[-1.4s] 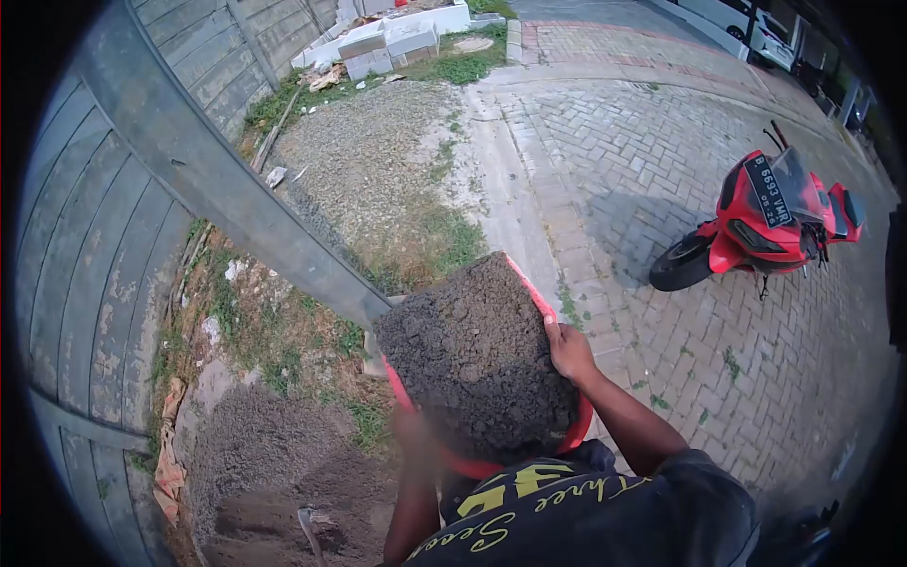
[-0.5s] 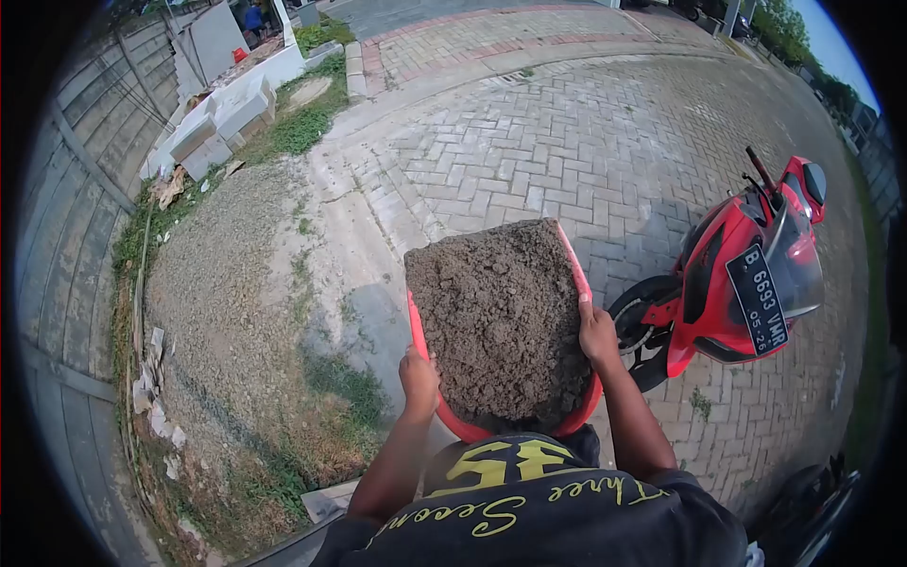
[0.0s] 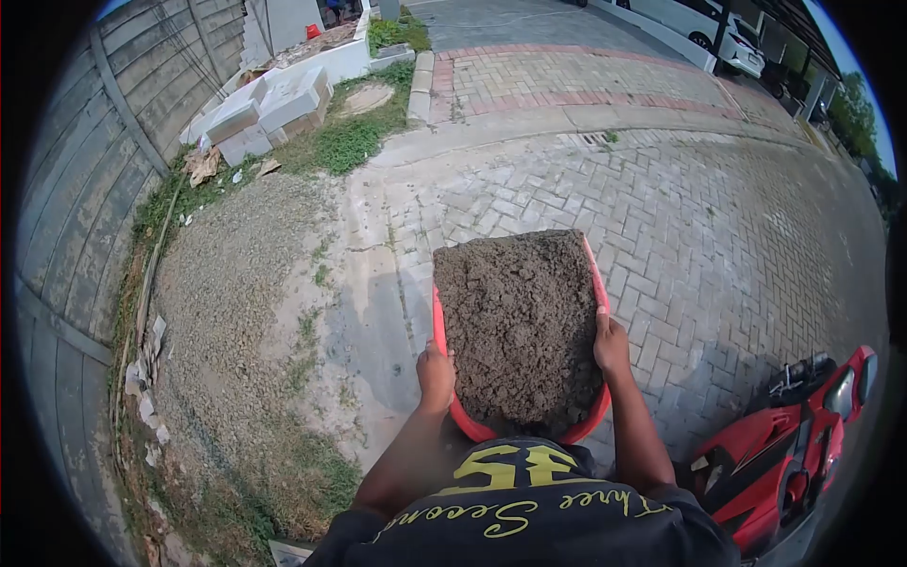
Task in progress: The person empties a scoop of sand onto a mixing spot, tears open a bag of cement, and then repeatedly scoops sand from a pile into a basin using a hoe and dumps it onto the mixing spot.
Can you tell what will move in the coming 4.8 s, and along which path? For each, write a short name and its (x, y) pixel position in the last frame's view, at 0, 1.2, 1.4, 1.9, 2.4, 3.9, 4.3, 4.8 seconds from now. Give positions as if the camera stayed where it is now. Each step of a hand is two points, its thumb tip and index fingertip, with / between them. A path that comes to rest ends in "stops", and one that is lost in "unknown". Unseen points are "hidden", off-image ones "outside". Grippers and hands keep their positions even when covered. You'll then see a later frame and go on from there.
red plastic scoop basin: (519, 337) (450, 53) (444, 39) (431, 16) outside outside outside (338, 5)
left hand: (428, 339)/(451, 353) (421, 60)/(429, 64) (418, 47)/(425, 50) (411, 22)/(417, 25) (396, 3)/(401, 5) outside outside (327, 10)/(331, 11)
right hand: (602, 306)/(596, 330) (472, 40)/(475, 51) (464, 28)/(466, 37) (446, 7)/(448, 13) outside outside outside (341, 0)/(345, 2)

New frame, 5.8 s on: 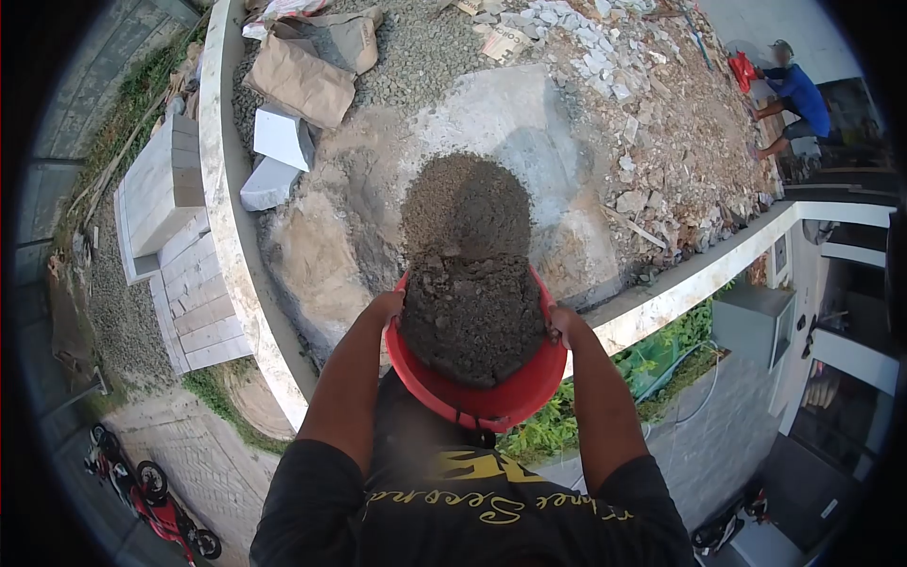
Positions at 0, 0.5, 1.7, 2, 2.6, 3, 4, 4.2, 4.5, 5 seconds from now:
red plastic scoop basin: (475, 340) (480, 340) outside outside outside (293, 564) (214, 496) (185, 496) (162, 478) (139, 460)
left hand: (404, 286)/(402, 304) (408, 275)/(406, 294) outside outside outside outside (218, 542)/(218, 540) (231, 528)/(234, 527) (198, 512)/(200, 510) (155, 485)/(156, 484)
right hand: (551, 302)/(548, 322) (560, 310)/(557, 323) outside outside (296, 566)/(288, 561) (280, 544)/(275, 542) (214, 482)/(214, 481) (185, 483)/(183, 481) (166, 470)/(166, 468) (137, 449)/(139, 449)

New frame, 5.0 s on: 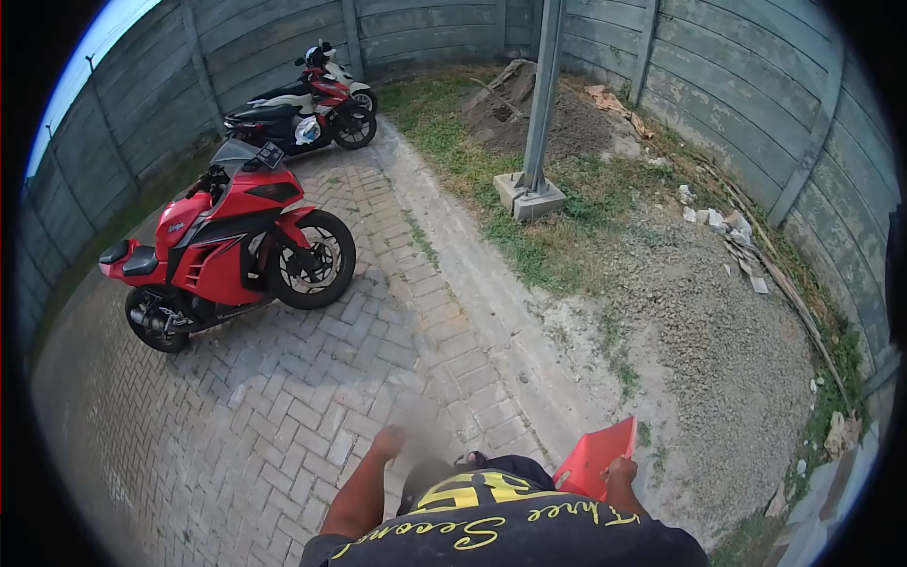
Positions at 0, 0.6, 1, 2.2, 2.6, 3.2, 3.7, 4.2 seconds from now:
red plastic scoop basin: (595, 461) (472, 136) (438, 98) (460, 86) (463, 106) stops
left hand: (404, 440)/(402, 438) (366, 229)/(365, 238) (409, 95)/(413, 97) (447, 86)/(446, 86) (453, 106)/(450, 107) (458, 115)/(457, 115) (474, 86)/(473, 88) (477, 85)/(476, 87)
right hand: (621, 454)/(618, 462) (517, 159)/(513, 167) (479, 116)/(476, 120) (481, 97)/(477, 98) (479, 117)/(474, 118) (485, 126)/(481, 128) (498, 101)/(499, 104) (495, 71)/(498, 72)

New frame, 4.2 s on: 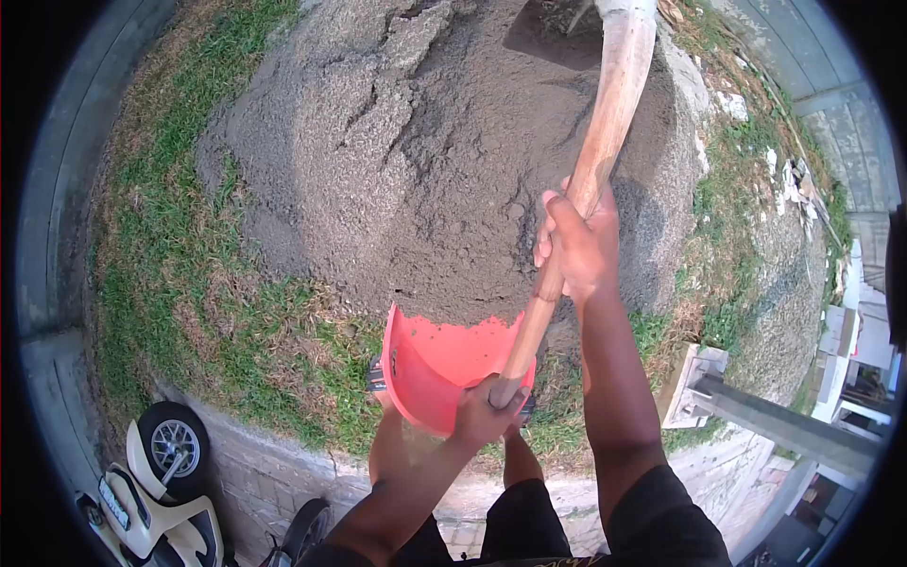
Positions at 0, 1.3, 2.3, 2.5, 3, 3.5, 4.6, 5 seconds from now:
hoe with wooden handle: (582, 198) (482, 344) (451, 351) (462, 406) (517, 274) (482, 376) (474, 294) (428, 276)
left hand: (523, 388)/(512, 384) (491, 518)/(483, 514) (478, 510)/(470, 508) (474, 553)/(469, 548) (491, 430)/(484, 420) (450, 551)/(442, 542) (444, 368)/(467, 341) (380, 375)/(381, 379)
right hand: (546, 198)/(564, 191) (460, 365)/(471, 351) (439, 348)/(449, 344) (454, 410)/(462, 405) (500, 240)/(511, 237) (459, 393)/(470, 387) (544, 398)/(542, 408) (527, 357)/(532, 362)

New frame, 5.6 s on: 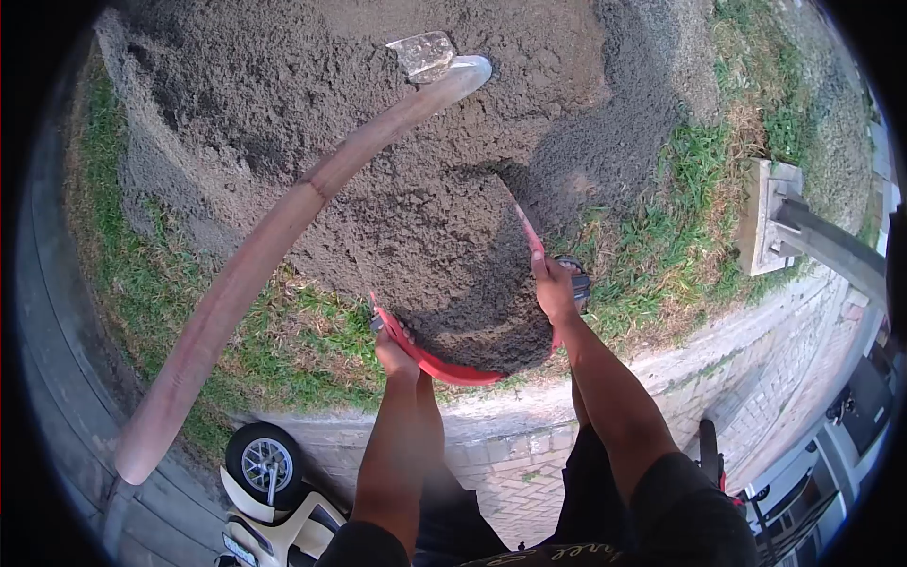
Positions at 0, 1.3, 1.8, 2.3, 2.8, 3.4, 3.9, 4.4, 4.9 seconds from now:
red plastic scoop basin: (465, 295) (828, 494) (823, 466) (831, 442) (842, 409) (859, 388) (864, 369) (873, 353) (884, 341)

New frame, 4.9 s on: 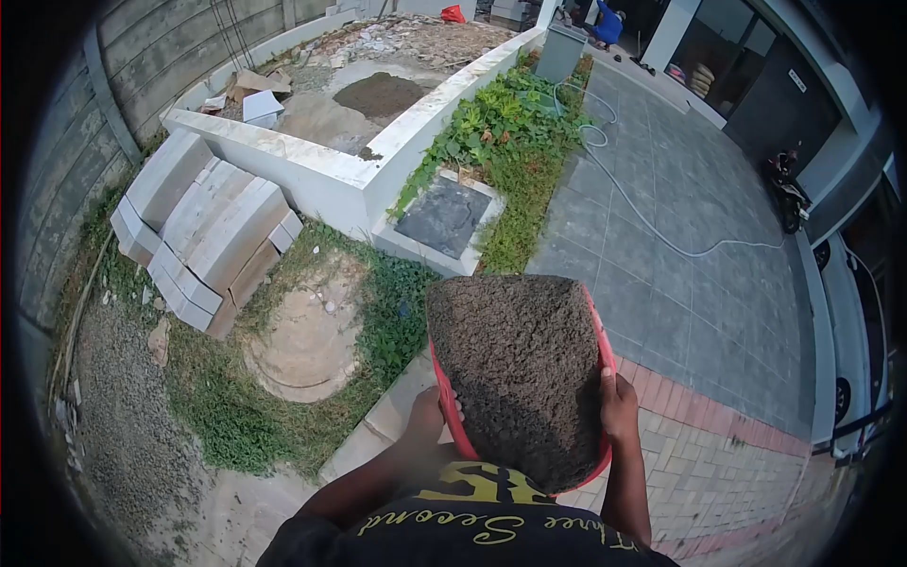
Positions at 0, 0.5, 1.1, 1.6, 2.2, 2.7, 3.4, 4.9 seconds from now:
red plastic scoop basin: (519, 380) (535, 129) (487, 30) (470, 11) (436, 16) (411, 27) (406, 23) (368, 169)
left hand: (433, 383)/(453, 394) (472, 137)/(490, 145) (442, 31)/(454, 37) (432, 11)/(442, 15) (405, 24)/(413, 26) (381, 36)/(381, 38) (367, 32)/(367, 29) (601, 134)/(595, 134)
right hand: (609, 368)/(602, 392) (590, 117)/(593, 139) (527, 25)/(532, 37) (503, 6)/(507, 15) (455, 6)/(460, 9) (430, 21)/(431, 19) (429, 19)/(429, 17) (329, 152)/(316, 150)

